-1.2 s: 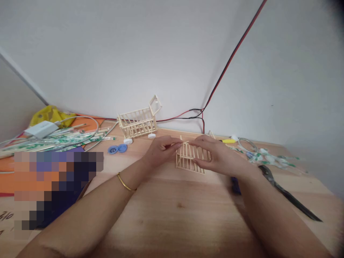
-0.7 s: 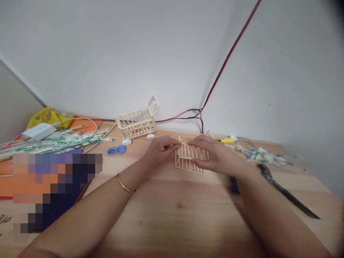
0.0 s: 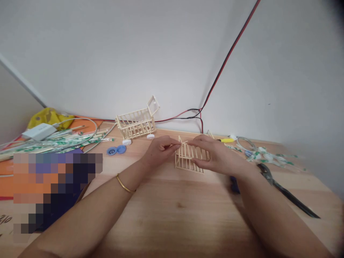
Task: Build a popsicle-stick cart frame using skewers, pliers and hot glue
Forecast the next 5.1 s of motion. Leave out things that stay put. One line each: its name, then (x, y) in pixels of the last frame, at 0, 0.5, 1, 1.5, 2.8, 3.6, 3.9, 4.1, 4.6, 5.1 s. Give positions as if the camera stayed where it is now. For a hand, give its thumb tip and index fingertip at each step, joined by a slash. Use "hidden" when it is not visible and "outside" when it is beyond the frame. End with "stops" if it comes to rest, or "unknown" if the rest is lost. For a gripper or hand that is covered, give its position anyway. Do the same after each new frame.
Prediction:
left hand: (180, 146)/(182, 146) (180, 146)/(182, 146) (180, 146)/(182, 146) (180, 146)/(182, 145) (179, 146)/(181, 144) (175, 142)/(178, 137) (169, 141)/(176, 136) (169, 141)/(174, 135) (171, 141)/(173, 139) (167, 139)/(171, 137)
right hand: (195, 160)/(187, 147) (196, 160)/(186, 146) (195, 160)/(188, 142) (198, 161)/(190, 142) (204, 161)/(197, 146) stops

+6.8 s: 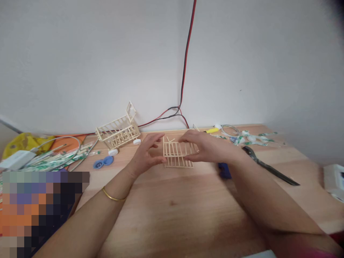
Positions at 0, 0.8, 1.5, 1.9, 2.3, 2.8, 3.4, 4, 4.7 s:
left hand: (166, 161)/(164, 134) (164, 146)/(158, 150) (165, 146)/(159, 151) (164, 147)/(159, 151) (164, 147)/(159, 151) (165, 147)/(159, 151) (164, 155)/(157, 154) (163, 159)/(157, 150) (167, 165)/(170, 148)

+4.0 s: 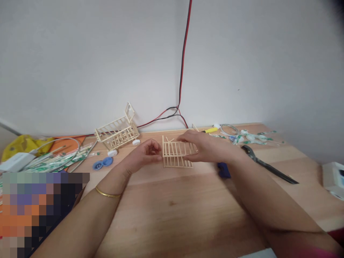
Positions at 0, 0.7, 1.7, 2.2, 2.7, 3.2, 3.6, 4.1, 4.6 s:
U-shaped wooden stick frame: (177, 154) (177, 154) (180, 161) (185, 163) (185, 163) (185, 165) (183, 164) (182, 164) (180, 163)
left hand: (162, 159)/(156, 151) (166, 165)/(169, 148) (168, 158)/(176, 155) (162, 159)/(181, 153) (162, 176)/(163, 174) (166, 175)/(165, 179) (165, 174)/(164, 178) (166, 173)/(166, 176) (160, 168)/(161, 170)
right hand: (188, 156)/(178, 142) (191, 156)/(177, 141) (192, 167)/(183, 159) (199, 175)/(193, 166) (204, 176)/(197, 171) (211, 186)/(200, 179) (213, 165)/(207, 159) (201, 163)/(195, 157) (200, 167)/(193, 165)

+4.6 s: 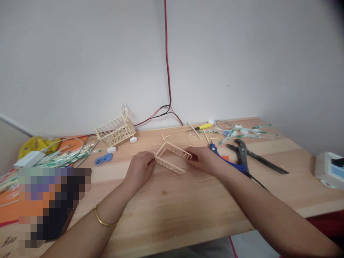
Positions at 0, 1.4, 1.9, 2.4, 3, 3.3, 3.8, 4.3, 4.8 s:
U-shaped wooden stick frame: (172, 157) (168, 156) (168, 156) (169, 155) (169, 156) (169, 157) (165, 158) stops
left hand: (154, 162)/(155, 164) (164, 159)/(157, 148) (161, 155)/(154, 144) (156, 153)/(155, 151) (154, 152)/(156, 149) (152, 151)/(155, 148) (151, 149)/(152, 145) (164, 174)/(146, 147) (159, 177)/(149, 156)
right hand: (191, 160)/(185, 158) (189, 162)/(186, 163) (188, 164)/(184, 164) (184, 151)/(181, 151) (169, 141)/(167, 139) (168, 142)/(166, 142) (167, 142)/(168, 145) (181, 155)/(178, 148) (182, 175)/(180, 171)

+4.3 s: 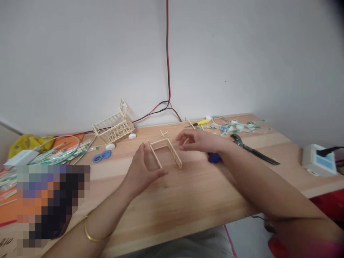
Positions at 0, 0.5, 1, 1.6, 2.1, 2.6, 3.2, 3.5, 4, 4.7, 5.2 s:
wooden skewer: (191, 125) (191, 125) (191, 125) (191, 125) (191, 125) (191, 125) (191, 125) (191, 125) (188, 126) (174, 120) (158, 122)
left hand: (165, 169)/(145, 143) (160, 172)/(149, 152) (155, 171)/(156, 161) (152, 171)/(156, 161) (155, 169)/(154, 158) (154, 170)/(154, 159) (154, 179)/(150, 157) (138, 161)/(138, 163) (140, 153)/(134, 162) (161, 135)/(162, 140) (144, 123)/(143, 127)
right hand: (181, 150)/(178, 144) (182, 170)/(180, 165) (180, 170)/(178, 165) (178, 171)/(178, 166) (177, 170)/(178, 167) (177, 172)/(178, 167) (183, 176)/(176, 163) (197, 147)/(195, 148) (195, 130)/(191, 128) (168, 126)/(180, 99) (174, 121)/(170, 124)

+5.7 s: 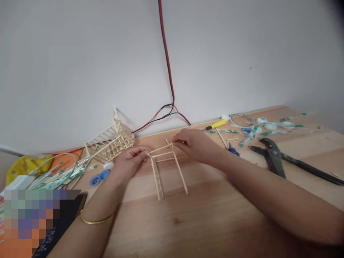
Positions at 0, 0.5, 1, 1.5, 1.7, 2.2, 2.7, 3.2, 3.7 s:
wooden skewer: (163, 148) (165, 151) (167, 152) (167, 149) (168, 150) (170, 151) (171, 151) (185, 133) (213, 215)
left hand: (149, 151)/(150, 151) (152, 157)/(153, 154) (152, 157)/(153, 155) (152, 156)/(154, 155) (152, 157)/(153, 158) (153, 158)/(153, 161) (153, 157)/(154, 160) (135, 145)/(138, 144) (199, 218)/(203, 213)
right hand: (178, 143)/(175, 146) (178, 147)/(175, 150) (181, 147)/(178, 150) (179, 147)/(178, 149) (178, 148)/(177, 150) (180, 152)/(177, 153) (180, 152)/(177, 153) (199, 138)/(197, 140) (216, 212)/(209, 215)

